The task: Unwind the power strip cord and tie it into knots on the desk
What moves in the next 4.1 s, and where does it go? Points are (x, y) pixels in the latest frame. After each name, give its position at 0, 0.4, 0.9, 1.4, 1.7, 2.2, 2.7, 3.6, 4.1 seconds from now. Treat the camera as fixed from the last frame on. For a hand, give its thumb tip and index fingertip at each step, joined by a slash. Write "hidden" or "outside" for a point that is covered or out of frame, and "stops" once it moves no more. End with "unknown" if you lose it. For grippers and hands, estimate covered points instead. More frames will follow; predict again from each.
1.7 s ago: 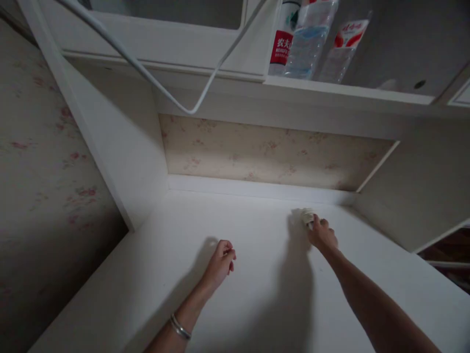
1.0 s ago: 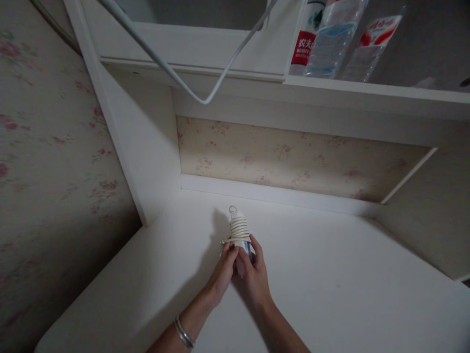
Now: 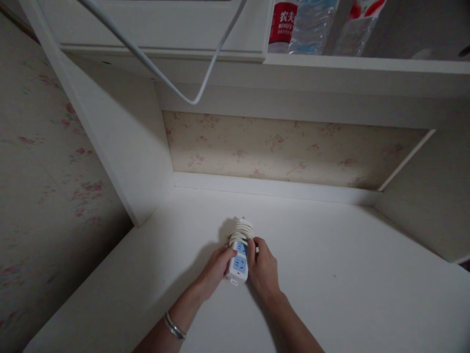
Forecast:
white power strip with blue sockets and cord: (240, 251) (241, 256) (240, 251) (244, 258) (247, 265) (233, 242) (241, 254) (229, 241) (239, 258)
left hand: (238, 251)/(243, 251) (243, 262)/(245, 253) (242, 255)/(245, 249) (241, 267)/(247, 259) (239, 269)/(249, 266) (231, 246)/(238, 242) (235, 259)/(244, 253) (225, 244)/(231, 241) (231, 259)/(241, 257)
right hand: (249, 243)/(248, 243) (244, 245)/(249, 259) (268, 235)/(264, 241) (275, 229)/(273, 234) (297, 228)/(296, 232) (263, 231)/(258, 236) (253, 236)/(250, 243) (258, 233)/(253, 237) (271, 229)/(267, 226)

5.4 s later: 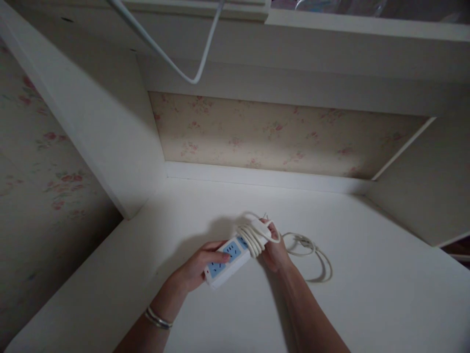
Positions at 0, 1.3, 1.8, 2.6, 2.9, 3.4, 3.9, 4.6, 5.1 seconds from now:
white power strip with blue sockets and cord: (236, 251) (230, 238) (237, 247) (236, 268) (227, 246) (217, 230) (228, 239) (229, 241) (219, 228)
left hand: (231, 259)/(239, 251) (231, 239)/(233, 226) (234, 254)/(241, 237) (230, 276)/(241, 265) (226, 246)/(232, 243) (213, 232)/(219, 230) (223, 242)/(229, 237) (224, 245)/(230, 241) (214, 231)/(219, 230)

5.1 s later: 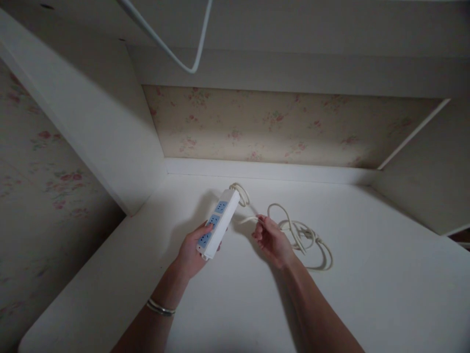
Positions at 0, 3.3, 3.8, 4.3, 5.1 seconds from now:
white power strip with blue sockets and cord: (219, 223) (145, 231) (148, 233) (147, 229) (144, 232)
left hand: (214, 226)/(220, 224) (235, 201)/(236, 204) (223, 185)/(223, 188) (244, 207)/(243, 201) (220, 221)/(224, 222)

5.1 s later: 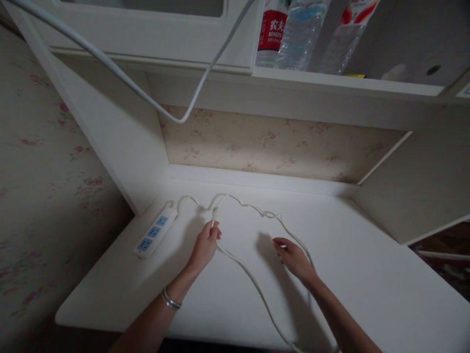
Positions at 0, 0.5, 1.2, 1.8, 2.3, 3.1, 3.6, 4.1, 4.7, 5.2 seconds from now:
white power strip with blue sockets and cord: (156, 231) (156, 235) (161, 232) (164, 226) (152, 229) (154, 226) (153, 228) (153, 224) stops
left hand: (217, 225)/(220, 226) (187, 222)/(188, 221) (199, 229)/(197, 230) (179, 224)/(176, 211) (165, 229)/(166, 213) (225, 237)/(225, 238) (219, 242)/(219, 245) (204, 240)/(209, 231) (191, 223)/(197, 215) (193, 213)/(197, 209)

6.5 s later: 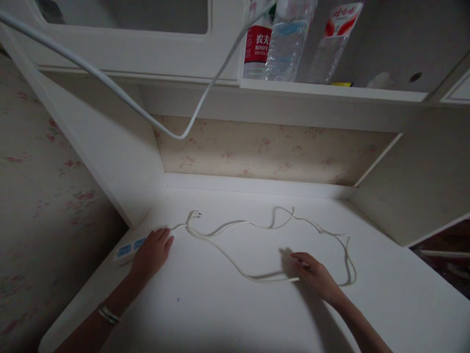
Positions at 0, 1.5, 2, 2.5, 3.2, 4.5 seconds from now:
left hand: (174, 238)/(172, 232) (189, 223)/(191, 213) (191, 221)/(188, 218) (186, 224)/(190, 220) (196, 231)/(198, 229) (235, 234)/(235, 246)

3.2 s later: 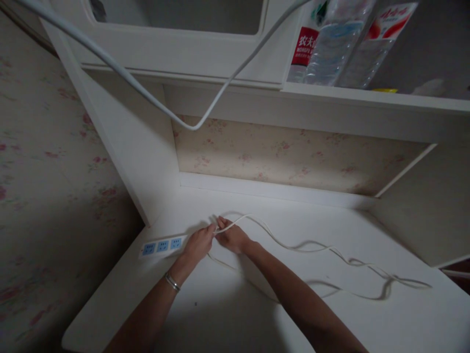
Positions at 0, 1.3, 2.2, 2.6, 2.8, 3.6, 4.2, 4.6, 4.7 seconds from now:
left hand: (212, 234)/(214, 232) (256, 241)/(255, 254) (220, 211)/(222, 216) (226, 222)/(233, 216) (243, 226)/(244, 225) (258, 218)/(262, 215) (252, 200)/(247, 207) (233, 190)/(230, 195) (231, 190)/(229, 194)
right hand: (219, 238)/(215, 222) (273, 233)/(275, 242) (414, 271)/(411, 274) (366, 268)/(352, 277) (319, 252)/(314, 261) (317, 243)/(308, 232) (350, 228)/(356, 242) unknown

